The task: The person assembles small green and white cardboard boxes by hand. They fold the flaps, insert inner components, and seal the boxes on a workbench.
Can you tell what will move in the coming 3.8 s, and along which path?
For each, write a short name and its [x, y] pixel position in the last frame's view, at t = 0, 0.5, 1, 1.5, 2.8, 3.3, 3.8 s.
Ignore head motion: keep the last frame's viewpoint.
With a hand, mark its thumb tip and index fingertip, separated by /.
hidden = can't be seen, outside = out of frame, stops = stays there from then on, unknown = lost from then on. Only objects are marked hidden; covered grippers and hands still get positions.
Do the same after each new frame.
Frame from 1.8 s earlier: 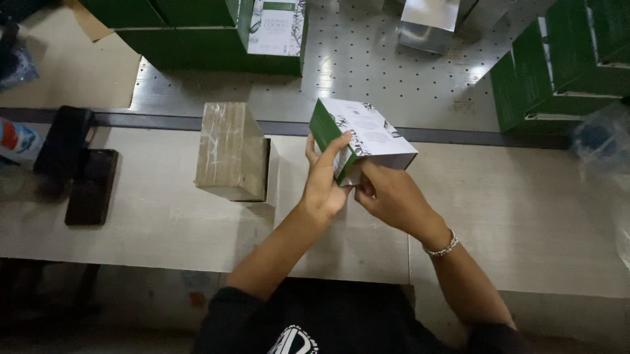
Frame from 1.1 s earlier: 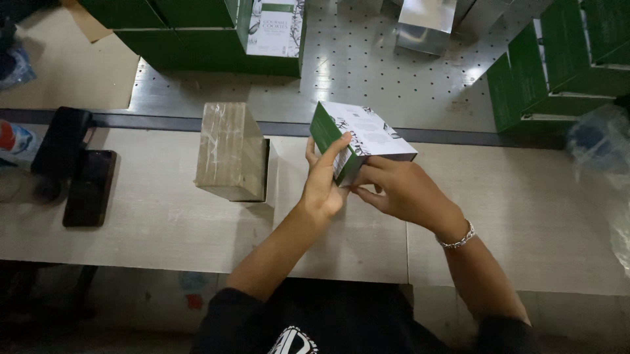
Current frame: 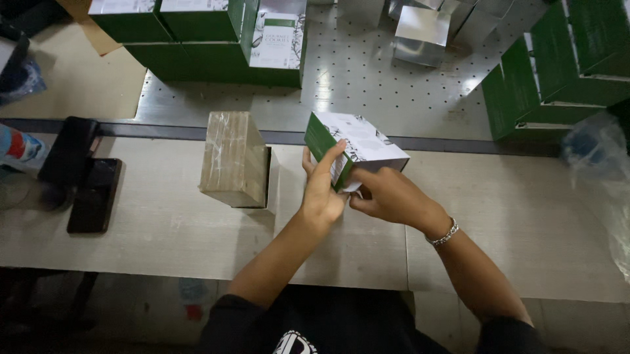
green and white cookie box: [354, 148] [357, 144] [356, 147] [360, 151] [358, 154] [358, 173] [377, 200]
left hand: [348, 141]/[306, 145] [348, 140]/[307, 143] [352, 145]/[308, 148] [358, 146]/[314, 148] [333, 151]/[327, 156] [326, 177]/[338, 167] [344, 211]/[339, 172]
right hand: [353, 206]/[353, 192] [360, 201]/[354, 190] [357, 195]/[357, 192] [364, 191]/[363, 190] [394, 200]/[396, 202] [452, 322]/[434, 316] [409, 223]/[411, 194]

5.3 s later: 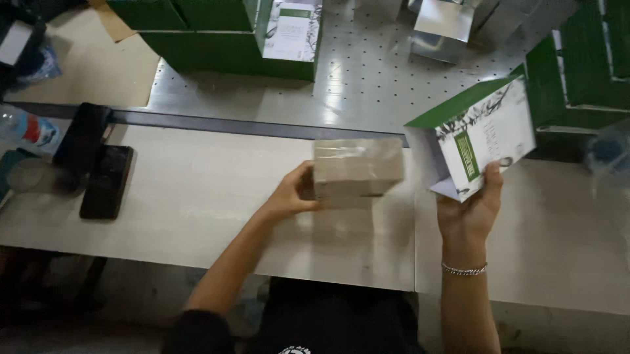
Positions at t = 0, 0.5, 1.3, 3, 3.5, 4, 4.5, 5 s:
green and white cookie box: [475, 136] [498, 105] [458, 74] [301, 215] [309, 224] [290, 183] [437, 75] [425, 91]
tape-wrapped brown block: [357, 172] [386, 173] [394, 191] stops
left hand: [332, 217]/[331, 173] [346, 212]/[349, 163] [393, 72]/[395, 33] [324, 262]/[322, 252] [325, 271]/[313, 243] [268, 241]/[284, 224] [363, 102]/[349, 36] [350, 147]/[343, 76]
right hand: [502, 167]/[479, 147] [542, 147]/[512, 116] [510, 105]/[456, 75] [369, 251]/[374, 230] [346, 275]/[355, 227] [422, 282]/[440, 211] [472, 130]/[468, 111] [457, 158]/[452, 130]

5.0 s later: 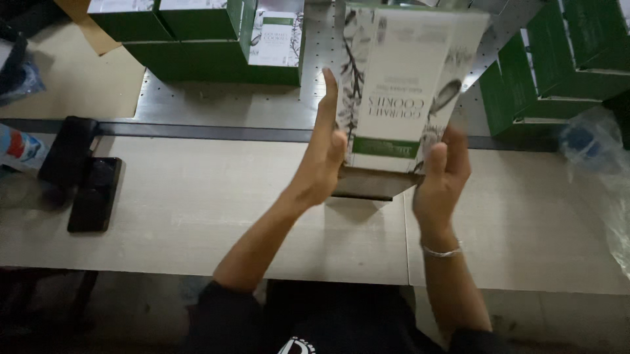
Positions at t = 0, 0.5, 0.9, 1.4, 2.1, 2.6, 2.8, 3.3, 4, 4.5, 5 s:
green and white cookie box: [406, 87] [403, 112] [400, 126] [392, 137] [379, 164] [382, 169] [384, 170] [387, 165] stops
left hand: [339, 141]/[329, 76] [338, 166]/[330, 102] [329, 183]/[330, 123] [327, 183]/[331, 123] [353, 212]/[338, 149] [349, 209]/[341, 169] [351, 209]/[342, 170] [354, 208]/[338, 162] [365, 204]/[339, 149] [339, 203]/[348, 168] [339, 209]/[336, 161]
right hand: [440, 150]/[434, 124] [431, 180]/[451, 147] [401, 178]/[415, 196] [379, 183]/[395, 187] [393, 210]/[420, 166] [387, 207]/[408, 175] [389, 205]/[405, 178] [387, 205]/[404, 175] [387, 210]/[406, 176] [387, 215]/[394, 194] [385, 219]/[398, 174]

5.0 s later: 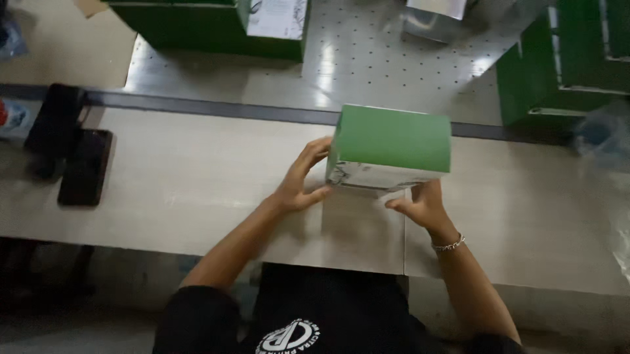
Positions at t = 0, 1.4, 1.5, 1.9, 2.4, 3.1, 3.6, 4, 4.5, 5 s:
green and white cookie box: [389, 148] [397, 115] [397, 115] [399, 117] [405, 120] [408, 128] [408, 129] [411, 138] [406, 134] [393, 140]
left hand: [336, 196]/[336, 144] [362, 184]/[338, 148] [361, 185]/[337, 148] [361, 185]/[339, 148] [386, 212]/[359, 176] [377, 166]/[381, 137] [379, 166]/[380, 134] [375, 166]/[375, 125] [371, 152]/[375, 122] [367, 173]/[349, 111]
right hand: [384, 206]/[401, 160] [399, 168]/[370, 165] [395, 165]/[368, 169] [386, 169]/[367, 169] [356, 194]/[408, 158] [440, 186]/[410, 191] [413, 182]/[402, 179] [388, 178]/[459, 144] [383, 178]/[452, 159] [429, 165]/[412, 138]

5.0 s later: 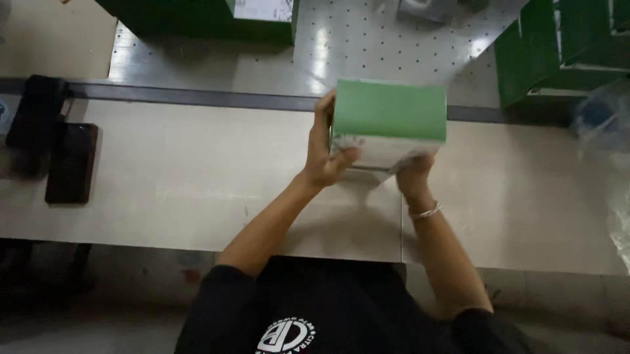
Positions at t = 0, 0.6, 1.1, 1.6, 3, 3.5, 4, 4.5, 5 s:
green and white cookie box: [388, 124] [385, 135] [390, 131] [388, 133] [367, 117] [379, 128] [381, 118] [369, 113] [361, 119]
left hand: [361, 159]/[341, 95] [347, 170]/[342, 112] [366, 169]/[340, 121] [371, 178]/[336, 128] [359, 161]/[303, 109] [349, 182]/[323, 115] [349, 163]/[361, 119] [313, 105]/[333, 69] [349, 170]/[351, 136]
right hand: [425, 150]/[408, 122] [407, 164]/[402, 157] [434, 183]/[412, 171] [423, 181]/[390, 179] [417, 154]/[373, 157] [404, 174]/[380, 167] [439, 139]/[414, 71] [394, 170]/[404, 128] [406, 176]/[372, 159]

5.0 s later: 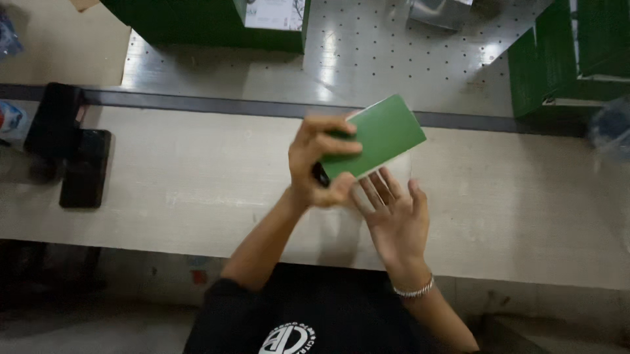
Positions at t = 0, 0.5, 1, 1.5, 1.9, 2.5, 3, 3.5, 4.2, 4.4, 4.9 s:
green and white cookie box: [372, 139] [364, 115] [368, 137] [368, 137] [364, 131] [350, 139] [358, 138] [366, 148] [359, 150] [363, 160] [352, 163]
left hand: [359, 189]/[361, 155] [328, 119]/[347, 104] [339, 161]/[359, 133] [338, 164]/[360, 136] [329, 155]/[357, 142] [343, 208]/[327, 116] [347, 180]/[347, 135] [347, 191]/[353, 144] [315, 180]/[352, 161] [314, 165]/[350, 152] [346, 230]/[338, 165]
right hand: [416, 192]/[381, 173] [399, 178]/[377, 168] [358, 191]/[349, 188] [402, 197]/[399, 178] [415, 136]/[379, 135] [407, 212]/[395, 165] [422, 192]/[388, 177] [401, 200]/[376, 189] [413, 176]/[384, 160] [403, 197]/[382, 168] [393, 181]/[380, 157]

